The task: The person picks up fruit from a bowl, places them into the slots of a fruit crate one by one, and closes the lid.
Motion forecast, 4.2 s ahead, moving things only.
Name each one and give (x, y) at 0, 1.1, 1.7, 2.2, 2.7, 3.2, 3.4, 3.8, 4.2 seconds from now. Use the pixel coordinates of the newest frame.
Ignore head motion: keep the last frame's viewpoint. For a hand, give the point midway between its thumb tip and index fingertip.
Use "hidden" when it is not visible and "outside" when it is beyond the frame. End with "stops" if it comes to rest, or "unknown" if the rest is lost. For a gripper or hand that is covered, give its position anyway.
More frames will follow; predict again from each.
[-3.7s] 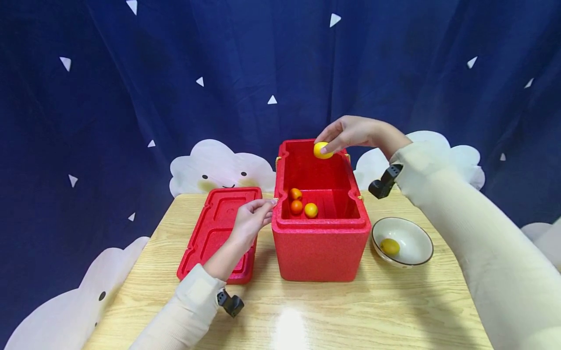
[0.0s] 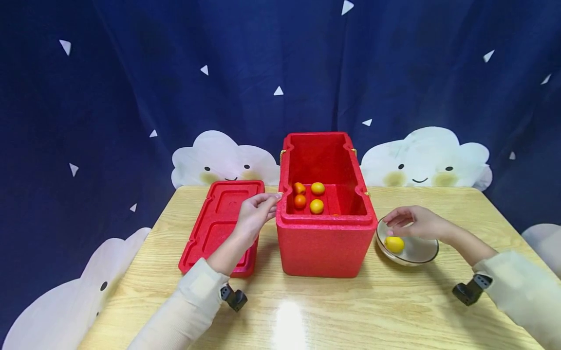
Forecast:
yellow lemon: (394, 244) (402, 246) (403, 230) (398, 214) (389, 198) (382, 186) (380, 181) (371, 171) (354, 161)
right hand: (388, 229) (397, 248) (398, 231) (394, 216) (386, 200) (378, 188) (376, 183) (367, 174) (354, 165)

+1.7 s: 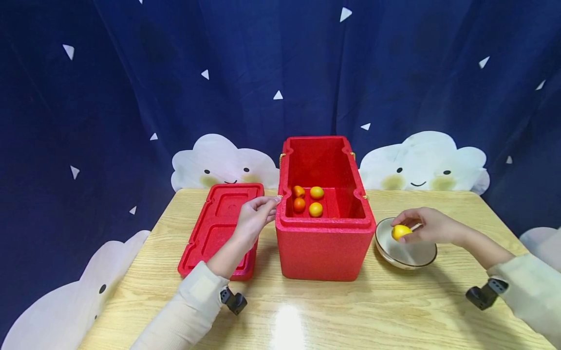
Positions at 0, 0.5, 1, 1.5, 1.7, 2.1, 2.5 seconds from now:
yellow lemon: (401, 232) (396, 217) (387, 201) (380, 189) (379, 184) (370, 175) (353, 165)
right hand: (397, 234) (393, 219) (384, 203) (377, 191) (375, 186) (366, 177) (352, 168)

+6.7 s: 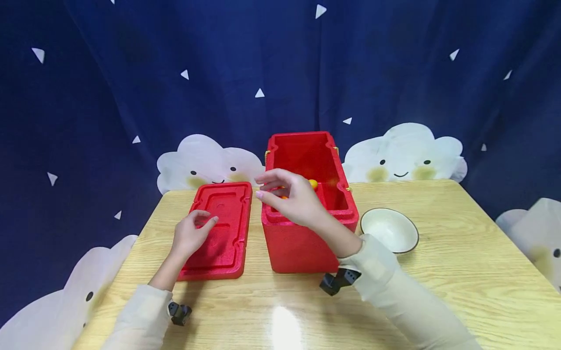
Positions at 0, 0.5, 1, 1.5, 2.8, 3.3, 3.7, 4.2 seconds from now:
red foam crate lid: (214, 227) (214, 227) (214, 227) (213, 227) (198, 207) (193, 189) (211, 172) (246, 160)
left hand: (214, 216) (195, 220) unknown
right hand: (259, 189) (213, 205) (229, 213) (244, 225) (230, 212) (220, 192) (241, 172) (288, 156)

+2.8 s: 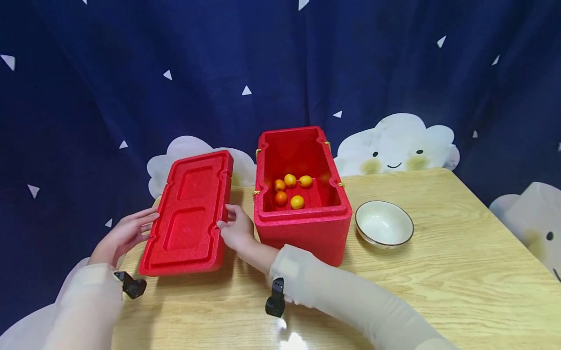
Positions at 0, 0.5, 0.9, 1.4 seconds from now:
red foam crate lid: (190, 210) (182, 192) (198, 174) (235, 160)
right hand: (223, 213) (210, 194) (230, 173) (277, 154)

